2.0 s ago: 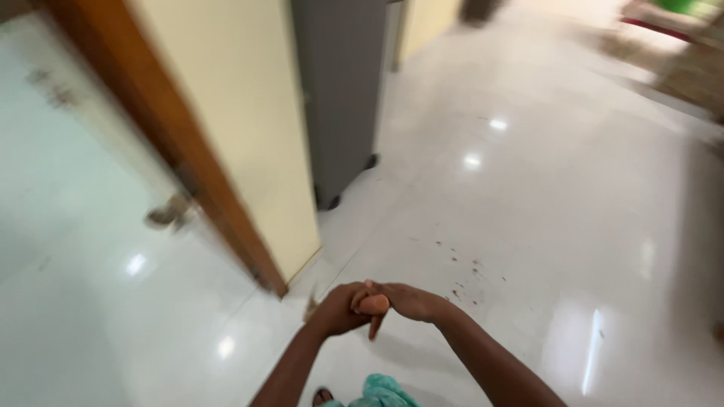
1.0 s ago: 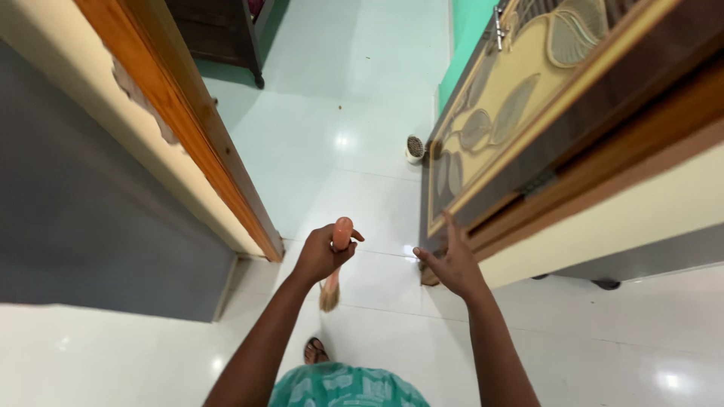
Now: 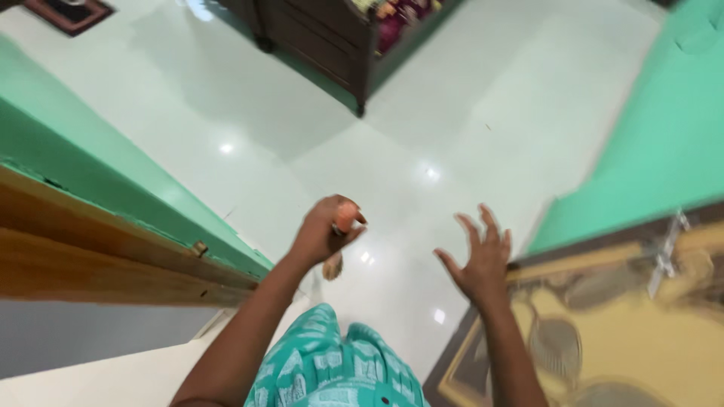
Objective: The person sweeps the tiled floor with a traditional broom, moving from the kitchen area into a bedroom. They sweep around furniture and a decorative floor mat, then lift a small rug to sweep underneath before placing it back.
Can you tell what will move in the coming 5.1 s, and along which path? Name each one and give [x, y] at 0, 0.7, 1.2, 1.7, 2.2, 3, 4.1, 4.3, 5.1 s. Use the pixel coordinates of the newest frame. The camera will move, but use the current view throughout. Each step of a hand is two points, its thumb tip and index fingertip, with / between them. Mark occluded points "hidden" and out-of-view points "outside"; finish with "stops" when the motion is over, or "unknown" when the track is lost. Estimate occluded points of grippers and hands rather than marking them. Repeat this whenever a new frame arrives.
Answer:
grass broom with orange handle: [338, 242] [382, 96] [327, 29] outside outside outside outside outside outside
left hand: [362, 228]/[358, 218] [391, 76]/[387, 61] outside outside outside outside outside outside outside
right hand: [439, 250]/[463, 218] [375, 121]/[375, 127] [327, 26]/[320, 29] outside outside outside outside outside outside

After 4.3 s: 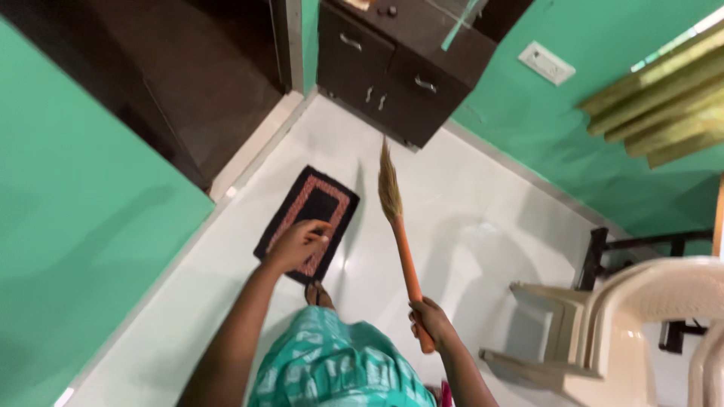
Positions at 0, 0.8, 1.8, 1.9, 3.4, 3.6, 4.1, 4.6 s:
grass broom with orange handle: [400, 235] [394, 136] [392, 158] [390, 157] [359, 228] [363, 195] [342, 203] [334, 111]
small black rug with red border: [309, 220] [309, 220] [309, 220] [309, 229] [286, 172] [289, 173] [277, 213] [245, 244]
left hand: [327, 236]/[329, 223] [352, 166]/[351, 162] [297, 284]/[278, 298] [302, 284]/[286, 299] [248, 210]/[247, 211] [245, 217]/[245, 215] [239, 265]/[241, 262] [225, 290]/[224, 288]
right hand: [411, 299]/[408, 299] [407, 175]/[408, 179] [389, 161]/[395, 161] [399, 179]/[403, 172] [401, 214]/[401, 213] [428, 208]/[427, 203] [382, 211]/[379, 207] [387, 146]/[389, 139]

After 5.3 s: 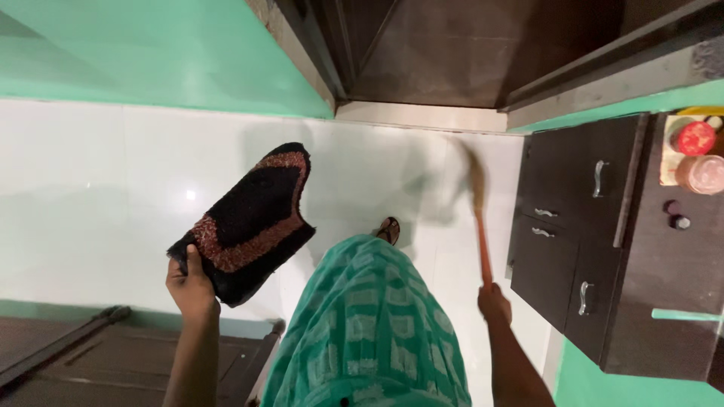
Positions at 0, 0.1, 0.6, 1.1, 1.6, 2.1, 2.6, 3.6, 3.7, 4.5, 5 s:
grass broom with orange handle: [480, 217] [496, 228] [333, 191] [396, 236] [478, 360] outside [512, 379] [566, 377] outside outside outside
small black rug with red border: [249, 223] [252, 229] [233, 253] [246, 230] [399, 244] [624, 366] [680, 355] [710, 367] [710, 367] hidden hidden
left hand: [190, 248]/[197, 242] [192, 251]/[199, 246] [182, 267]/[186, 261] [215, 226]/[217, 217] [403, 274]/[409, 260] outside outside outside outside outside outside
right hand: [478, 276]/[490, 273] [464, 249]/[475, 248] [386, 245]/[391, 228] [409, 289]/[416, 284] [456, 394]/[446, 397] outside outside [523, 391]/[514, 384] outside outside outside

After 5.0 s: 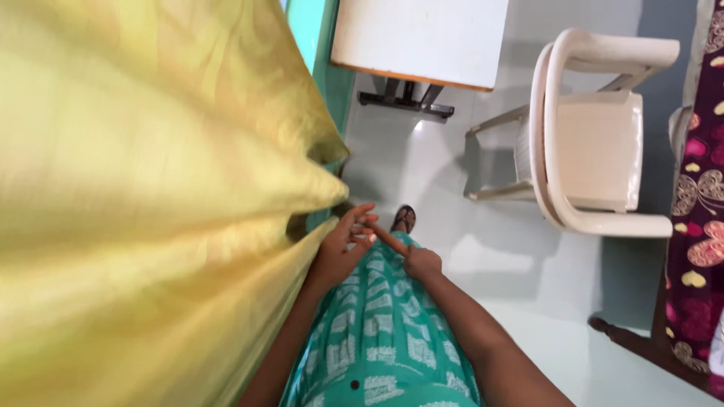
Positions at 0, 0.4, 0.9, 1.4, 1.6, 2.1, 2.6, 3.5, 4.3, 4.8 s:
grass broom with orange handle: [374, 228] [411, 155] [477, 144] [488, 175] [448, 199] [500, 254] [580, 285] [557, 326] [494, 355] [551, 350]
stacked beige plastic chairs: [583, 141] [583, 141] [583, 141] [583, 141] [583, 141] [583, 141] [557, 135] [480, 181] [413, 198] [432, 201]
left hand: [372, 238]/[370, 207] [367, 182]/[368, 161] [403, 128]/[408, 115] [397, 122]/[400, 112] [412, 122]/[414, 116] [465, 204]/[468, 197] [524, 173]/[513, 168] [435, 227]/[430, 225] [380, 239]/[362, 206] [608, 396]/[618, 378]
right hand: [411, 254]/[413, 251] [403, 207]/[417, 203] [454, 185]/[463, 191] [458, 225]/[471, 226] [439, 272]/[446, 271] [466, 316]/[476, 315] [545, 333]/[539, 338] [532, 381]/[521, 379] outside outside

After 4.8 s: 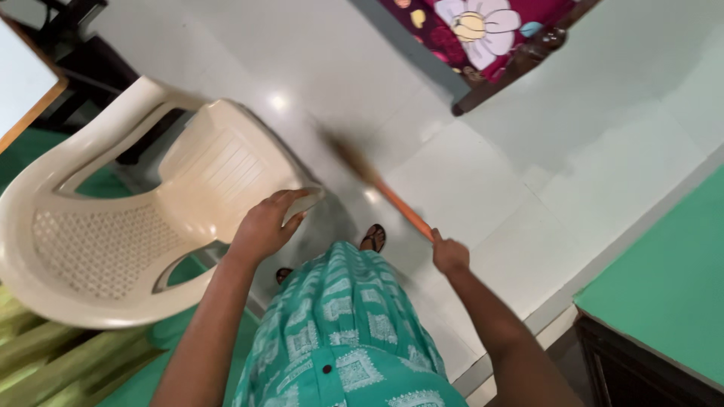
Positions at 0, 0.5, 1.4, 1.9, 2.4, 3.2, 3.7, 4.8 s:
grass broom with orange handle: [381, 188] [467, 171] [499, 195] [454, 63] [420, 65] [372, 96] [386, 47] [264, 73]
left hand: [303, 215]/[307, 193] [364, 181]/[363, 162] [367, 57]/[370, 45] [420, 19]/[422, 8] [376, 55]/[372, 43] [332, 46]/[327, 38] [306, 66]/[299, 51] outside
right hand: [436, 241]/[436, 225] [469, 270]/[483, 261] [485, 237]/[488, 247] [462, 109]/[467, 110] [436, 90]/[441, 95] [470, 138]/[467, 131] [421, 85]/[428, 82] [323, 57]/[324, 55]

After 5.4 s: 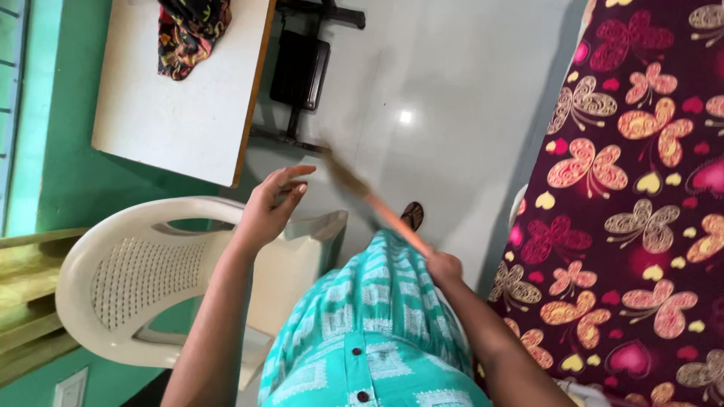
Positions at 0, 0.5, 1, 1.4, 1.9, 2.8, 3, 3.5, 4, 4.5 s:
grass broom with orange handle: [373, 201] [491, 147] [367, 134] [372, 76] [368, 6] [348, 46] [383, 37] [417, 9] outside outside
left hand: [305, 189]/[310, 171] [321, 155]/[328, 138] [273, 68]/[278, 46] [226, 2]/outside outside outside outside outside outside outside
right hand: [426, 258]/[431, 251] [472, 185]/[478, 193] [404, 166]/[413, 162] [408, 129]/[413, 124] [384, 64]/[395, 50] [411, 47]/[407, 44] [415, 31]/[415, 33] [459, 31]/[462, 33] [434, 16]/[441, 13] outside

